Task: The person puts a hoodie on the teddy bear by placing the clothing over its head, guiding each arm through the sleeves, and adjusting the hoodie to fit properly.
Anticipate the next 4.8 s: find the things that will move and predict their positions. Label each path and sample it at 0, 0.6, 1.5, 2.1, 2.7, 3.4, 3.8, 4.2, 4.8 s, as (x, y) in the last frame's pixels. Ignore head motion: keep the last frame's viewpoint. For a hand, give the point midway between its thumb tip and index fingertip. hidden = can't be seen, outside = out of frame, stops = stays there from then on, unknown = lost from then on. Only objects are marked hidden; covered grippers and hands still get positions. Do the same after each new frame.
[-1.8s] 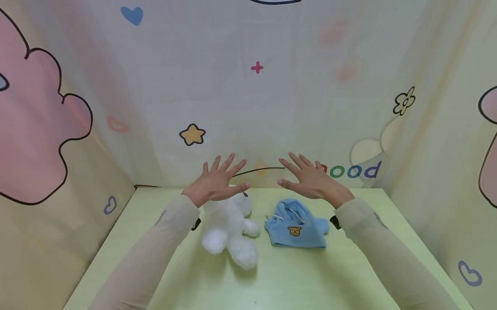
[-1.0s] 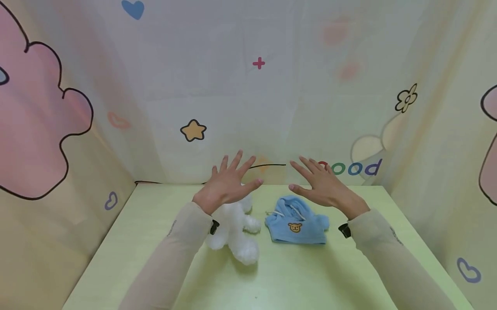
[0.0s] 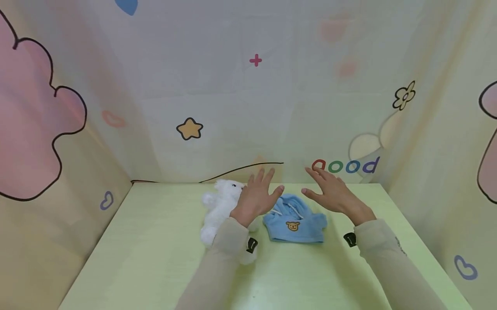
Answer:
small blue hoodie: (294, 221) (294, 221) (294, 221) (295, 223) (297, 217) (299, 201) (300, 191) (294, 183) (272, 178)
left hand: (278, 176) (283, 189) (276, 209) (278, 212) (282, 204) (280, 191) (280, 181) (273, 174) (254, 165)
right hand: (303, 178) (306, 187) (305, 207) (305, 212) (308, 204) (312, 190) (313, 182) (309, 175) (290, 170)

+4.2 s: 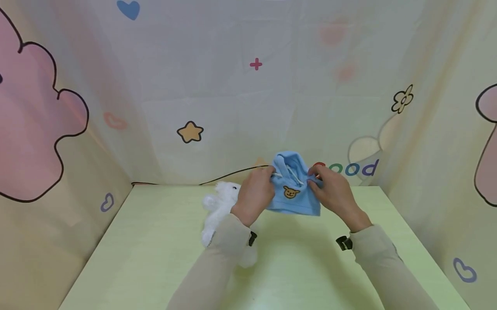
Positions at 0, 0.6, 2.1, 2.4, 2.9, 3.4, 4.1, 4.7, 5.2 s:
white teddy bear: (221, 214) (221, 214) (221, 214) (223, 228) (217, 227) (243, 225) (260, 228) (262, 230) (248, 230)
small blue hoodie: (294, 185) (272, 180) (234, 202) (230, 203) (224, 201) (243, 198) (259, 200) (259, 200) (249, 199)
left hand: (273, 176) (254, 167) (223, 188) (218, 190) (211, 193) (231, 193) (240, 192) (250, 210) (241, 211)
right hand: (308, 177) (290, 172) (255, 194) (254, 196) (247, 201) (264, 196) (281, 197) (272, 206) (260, 209)

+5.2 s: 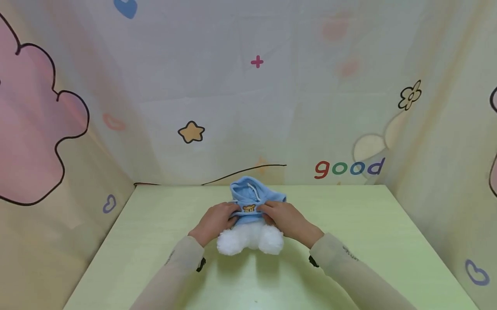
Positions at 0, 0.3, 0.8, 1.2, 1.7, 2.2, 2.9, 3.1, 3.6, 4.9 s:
white teddy bear: (250, 232) (251, 231) (256, 222) stops
small blue hoodie: (251, 201) (252, 199) (255, 198) (255, 191) (258, 175) (256, 171) (256, 167) (255, 171) (258, 177) (258, 182)
left hand: (243, 212) (241, 208) (245, 205) (246, 191) (247, 174) (247, 174) (249, 173) (248, 177) (249, 180) (251, 191)
right hand: (263, 210) (265, 208) (270, 201) (271, 188) (273, 172) (269, 171) (273, 169) (272, 175) (271, 181) (274, 188)

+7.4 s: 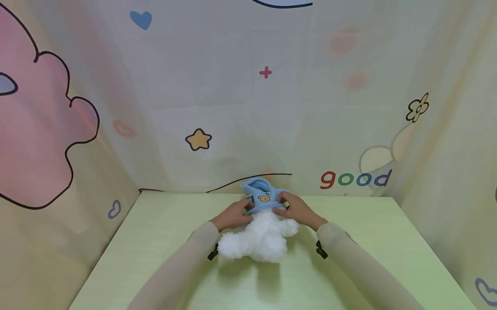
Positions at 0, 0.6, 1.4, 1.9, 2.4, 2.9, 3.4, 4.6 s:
white teddy bear: (261, 232) (260, 231) (271, 234) (271, 235) (271, 236) (273, 237) (276, 239) (264, 233)
left hand: (256, 210) (255, 212) (255, 211) (257, 217) (257, 216) (267, 218) (269, 219) (248, 206)
right hand: (277, 203) (280, 207) (284, 210) (285, 212) (282, 210) (280, 211) (283, 216) (276, 216)

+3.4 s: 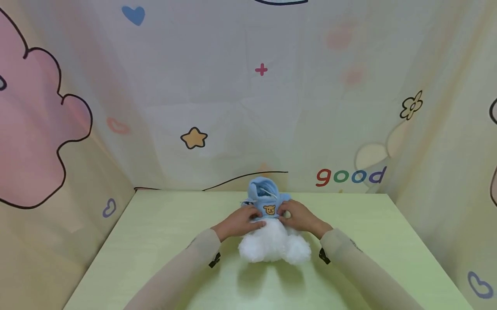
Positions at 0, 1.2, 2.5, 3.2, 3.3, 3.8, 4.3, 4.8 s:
white teddy bear: (273, 237) (260, 231) (248, 232) (258, 230) (260, 231) (268, 234) stops
left hand: (265, 217) (244, 204) (252, 195) (245, 200) (247, 201) (255, 202) stops
right hand: (279, 214) (273, 214) (273, 197) (271, 191) (271, 192) (277, 198) (276, 204) (280, 203)

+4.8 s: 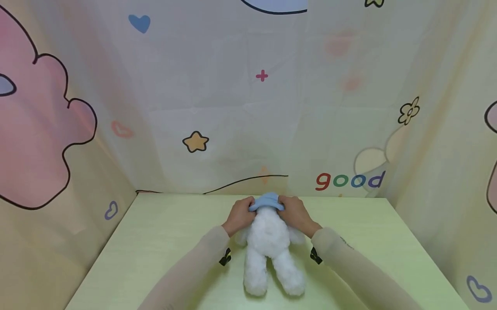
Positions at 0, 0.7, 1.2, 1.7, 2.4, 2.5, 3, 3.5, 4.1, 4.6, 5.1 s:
small blue hoodie: (267, 201) (268, 203) (266, 207) (267, 211) (264, 208) (265, 207) (262, 211) (263, 212) (264, 210) (264, 211) (266, 214)
left hand: (255, 207) (258, 206) (259, 222) (257, 232) (257, 207) (258, 208) (253, 206) (253, 212) (257, 219) (259, 228) (259, 234)
right hand: (280, 206) (283, 206) (280, 218) (280, 232) (278, 204) (278, 204) (276, 207) (276, 206) (278, 216) (277, 224) (280, 231)

